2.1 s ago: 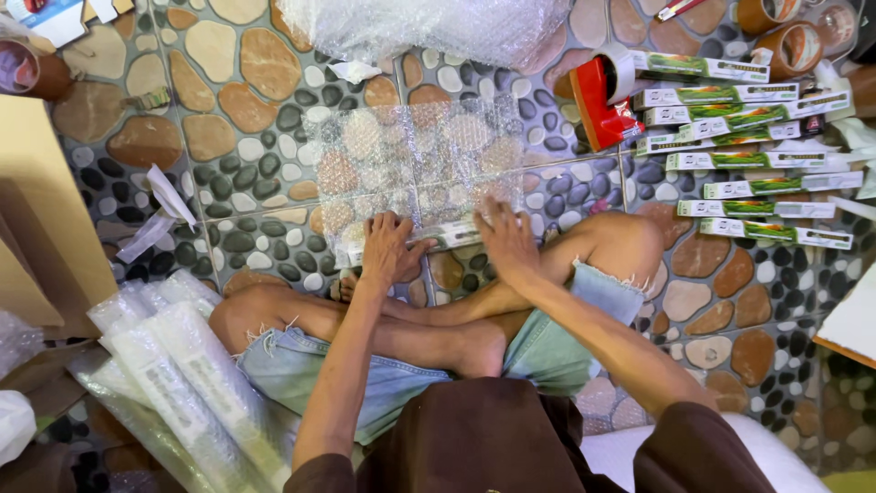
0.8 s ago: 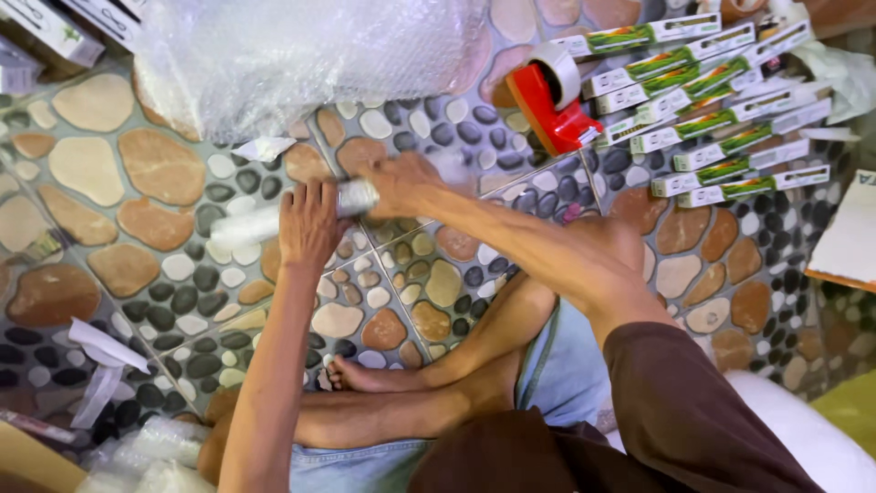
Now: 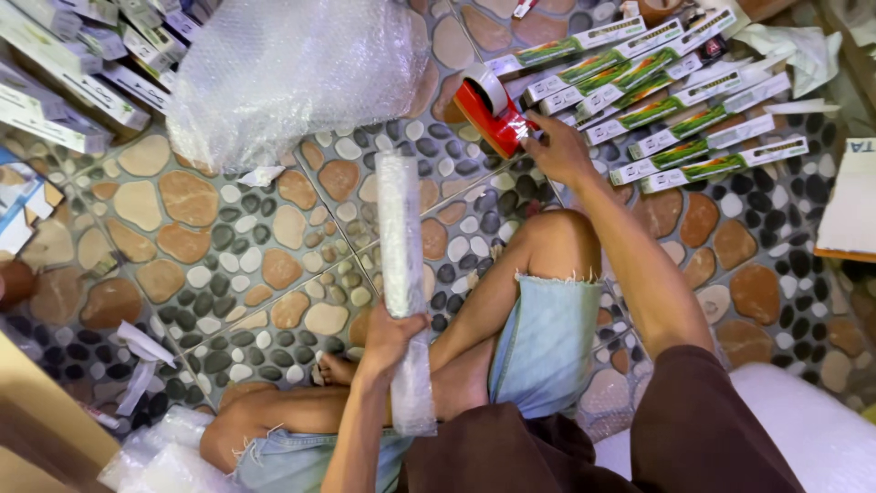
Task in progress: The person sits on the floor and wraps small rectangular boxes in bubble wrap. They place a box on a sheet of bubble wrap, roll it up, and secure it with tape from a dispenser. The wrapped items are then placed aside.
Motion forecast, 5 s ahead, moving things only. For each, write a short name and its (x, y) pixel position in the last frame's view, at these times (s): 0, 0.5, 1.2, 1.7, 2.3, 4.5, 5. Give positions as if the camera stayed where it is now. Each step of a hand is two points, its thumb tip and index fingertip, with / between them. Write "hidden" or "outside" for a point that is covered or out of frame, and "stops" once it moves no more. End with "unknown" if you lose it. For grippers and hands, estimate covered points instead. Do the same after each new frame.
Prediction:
long green and white box: (405, 294) (420, 281) (418, 276) (390, 272) (371, 247) outside outside
bubble wrap sheet: (405, 294) (420, 281) (418, 276) (390, 272) (371, 247) outside outside
bubble wrap sheet: hidden hidden hidden hidden hidden (295, 60) (365, 177)
red tape dispenser: (491, 112) (491, 115) (491, 115) (494, 119) (497, 129) (503, 119) (503, 119)
left hand: (429, 321)/(413, 297) (450, 298)/(429, 275) (440, 304)/(408, 275) (427, 294)/(402, 276) (407, 259)/(392, 256) (275, 468)/outside (310, 242)/(320, 235)
right hand: (523, 142)/(529, 115) (528, 135)/(535, 141) (422, 219)/(446, 218) (515, 135)/(524, 118) (544, 147)/(550, 147) outside (386, 297)/(386, 271)

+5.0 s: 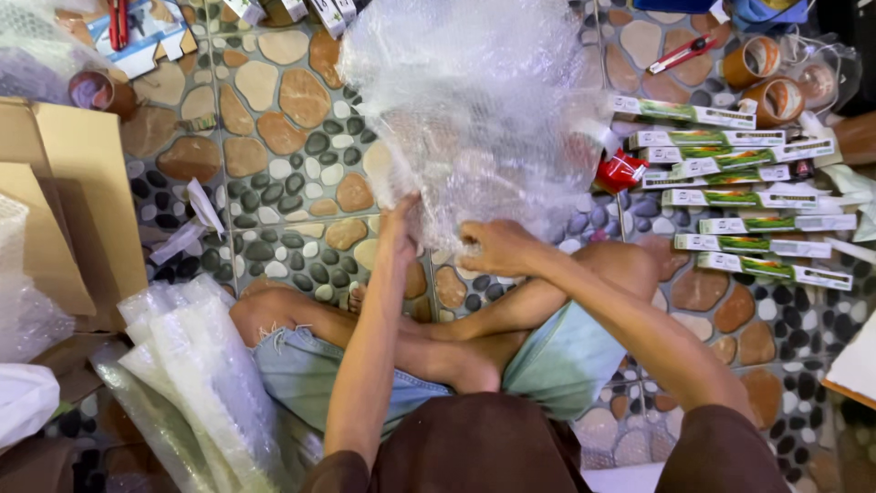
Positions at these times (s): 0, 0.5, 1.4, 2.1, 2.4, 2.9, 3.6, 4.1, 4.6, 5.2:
long green and white box: (753, 159) (753, 159) (756, 146) (453, 207) (430, 241) (432, 238) (430, 240) (426, 241) (428, 252) (430, 261)
bubble wrap sheet: (486, 157) (419, 210) (426, 195) (426, 207) (427, 198) (431, 196) (427, 180) (423, 180) (431, 187) (426, 202)
left hand: (408, 193)/(413, 193) (347, 154)/(340, 157) (450, 229)/(428, 190) (426, 297)/(433, 281) (427, 289)/(430, 284) (420, 275)/(420, 267) (355, 247)/(353, 240) (392, 248)/(379, 225) (437, 266)/(422, 241) (440, 258)/(417, 246)
right hand: (462, 267)/(467, 246) (431, 252)/(439, 228) (687, 150)/(698, 155) (502, 229)/(507, 205) (465, 248)/(460, 228) (477, 282)/(474, 256) (490, 220)/(493, 214) (488, 225)/(491, 219) (472, 259)/(475, 233) (452, 280)/(453, 248)

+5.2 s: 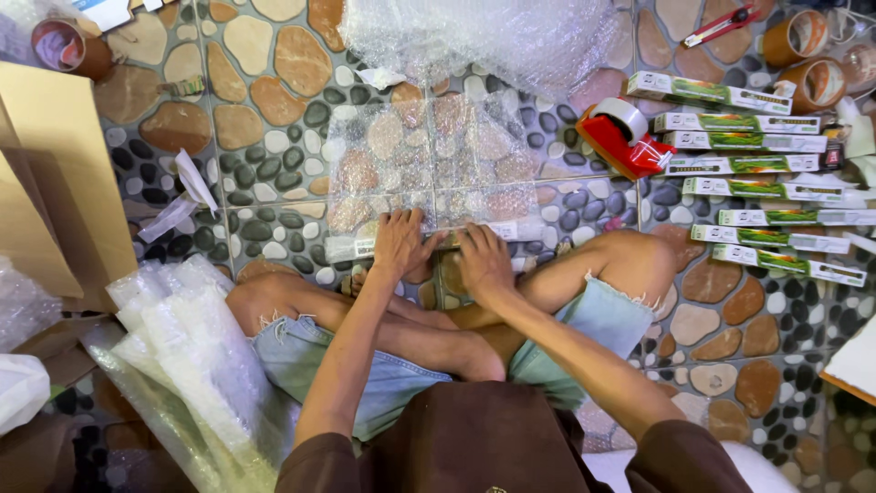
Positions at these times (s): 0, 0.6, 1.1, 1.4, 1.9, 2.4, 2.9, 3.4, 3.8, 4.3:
long green and white box: (435, 240) (428, 166) (419, 137) (427, 220) (433, 229) (425, 257) (428, 262) (444, 263) (411, 240) (404, 221)
bubble wrap sheet: (433, 175) (428, 151) (418, 140) (426, 222) (431, 229) (423, 256) (428, 261) (444, 262) (411, 240) (404, 220)
red tape dispenser: (623, 140) (623, 140) (623, 140) (623, 140) (617, 139) (478, 164) (473, 169) (478, 168) (469, 167) (468, 173)
left hand: (445, 236)/(421, 222) (439, 148)/(413, 125) (413, 163)/(411, 121) (407, 220)/(415, 203) (445, 266)/(435, 247) (450, 275)/(433, 257) (447, 281)/(434, 260) (469, 288)/(454, 264) (435, 269)/(434, 266) (431, 240)/(421, 230)
right hand: (457, 259)/(460, 226) (433, 149)/(444, 131) (434, 158)/(431, 118) (448, 240)/(442, 199) (625, 178)/(645, 151) (491, 205)/(504, 188) (506, 203)/(511, 204) (445, 204)/(471, 194) (497, 190)/(502, 180) (507, 204)/(507, 208)

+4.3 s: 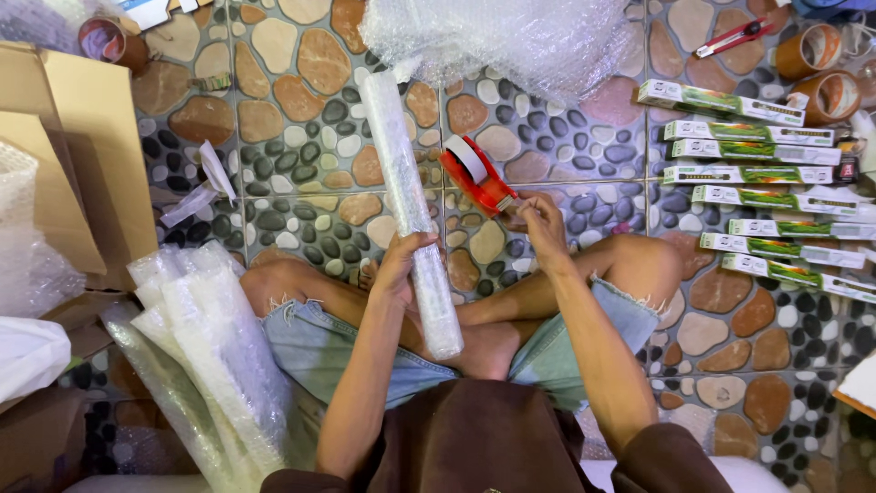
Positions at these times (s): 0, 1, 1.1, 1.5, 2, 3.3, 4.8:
long green and white box: (412, 216) (213, 332) (151, 394) (183, 424) (203, 327) hidden hidden
bubble wrap sheet: (412, 216) (213, 332) (151, 394) (183, 424) (203, 327) hidden hidden
bubble wrap sheet: hidden hidden hidden hidden hidden (433, 219) (426, 160)
red tape dispenser: (478, 175) (472, 172) (477, 176) (499, 180) (638, 180) (668, 200) (668, 200)
stack of bubble wrap sheets: (495, 41) (495, 41) (495, 41) (495, 41) (495, 41) (444, 154) (474, 131)
left hand: (438, 236)/(428, 227) (253, 364)/(204, 341) (202, 419)/(117, 417) (222, 447)/(170, 449) (257, 380)/(221, 364) (347, 162)/(340, 160) (421, 203)/(384, 158)
right hand: (514, 207)/(515, 211) (493, 210)/(507, 190) (486, 216)/(516, 175) (514, 214)/(527, 180) (649, 171)/(661, 140) (519, 173)/(572, 135) (502, 260)/(503, 246)

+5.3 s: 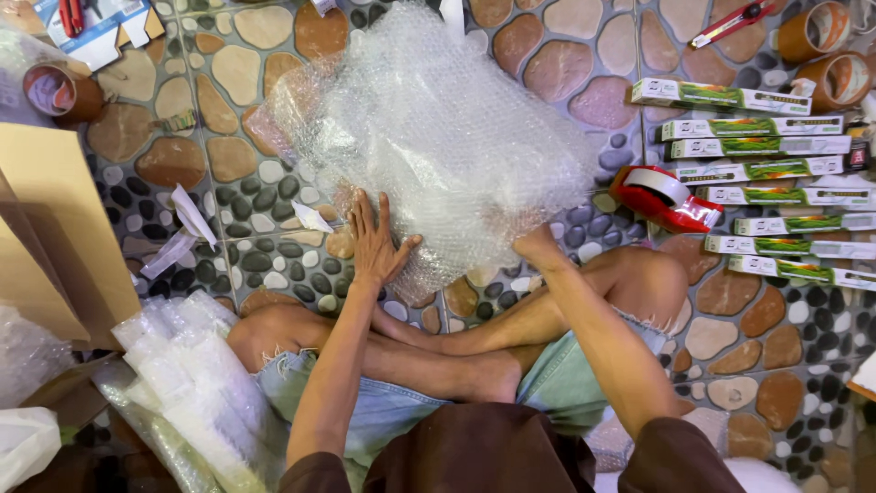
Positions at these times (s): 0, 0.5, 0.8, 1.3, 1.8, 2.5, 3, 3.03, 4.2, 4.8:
long green and white box: (802, 273) (802, 273) (802, 273) (808, 278) (634, 184) (428, 252) (430, 248) (427, 246) (423, 245) (430, 257)
bubble wrap sheet: (404, 178) (436, 157) (407, 149) (419, 170) (426, 166) (426, 168) (423, 153) (422, 151) (420, 153) (422, 168)
stack of bubble wrap sheets: (452, 144) (631, 60) (585, 83) stops
left hand: (423, 237)/(382, 192) (406, 273)/(411, 212) (431, 275)/(427, 227) (421, 290)/(420, 261) (433, 283)/(434, 279) (434, 278)/(433, 275) (424, 234)/(423, 230) (424, 235)/(422, 231) (328, 244)/(322, 235) (439, 265)/(420, 245)
right hand: (511, 204)/(509, 183) (626, 79)/(642, 75) (602, 167)/(612, 154) (767, 265)/(772, 298) (622, 255)/(655, 236) (464, 261)/(469, 221) (489, 242)/(504, 224) (488, 247)/(503, 219) (478, 245)/(473, 230) (475, 255)/(479, 231)

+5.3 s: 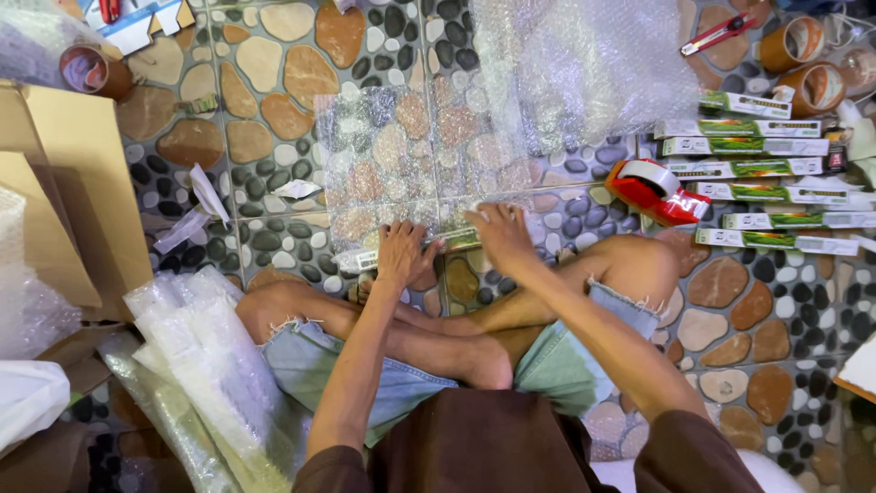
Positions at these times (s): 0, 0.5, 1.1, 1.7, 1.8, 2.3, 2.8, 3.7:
long green and white box: (435, 244) (433, 195) (409, 141) (433, 235) (466, 231) (497, 231) (519, 238) (478, 211)
bubble wrap sheet: (424, 178) (423, 152) (410, 135) (433, 235) (466, 231) (497, 231) (519, 238) (478, 211)
red tape dispenser: (657, 193) (657, 193) (657, 193) (657, 193) (657, 193) (643, 200) stops
left hand: (442, 245)/(422, 238) (435, 205)/(414, 181) (403, 165)/(398, 123) (410, 263)/(420, 221) (444, 268)/(443, 225) (518, 272)/(503, 247) (538, 279)/(517, 249) (497, 258)/(481, 230)
right hand: (478, 242)/(464, 220) (422, 172)/(432, 142) (411, 140)/(411, 112) (533, 209)/(532, 197) (615, 189)/(622, 175) (665, 231)/(676, 221) (694, 247)/(706, 246) (663, 225)/(669, 219)

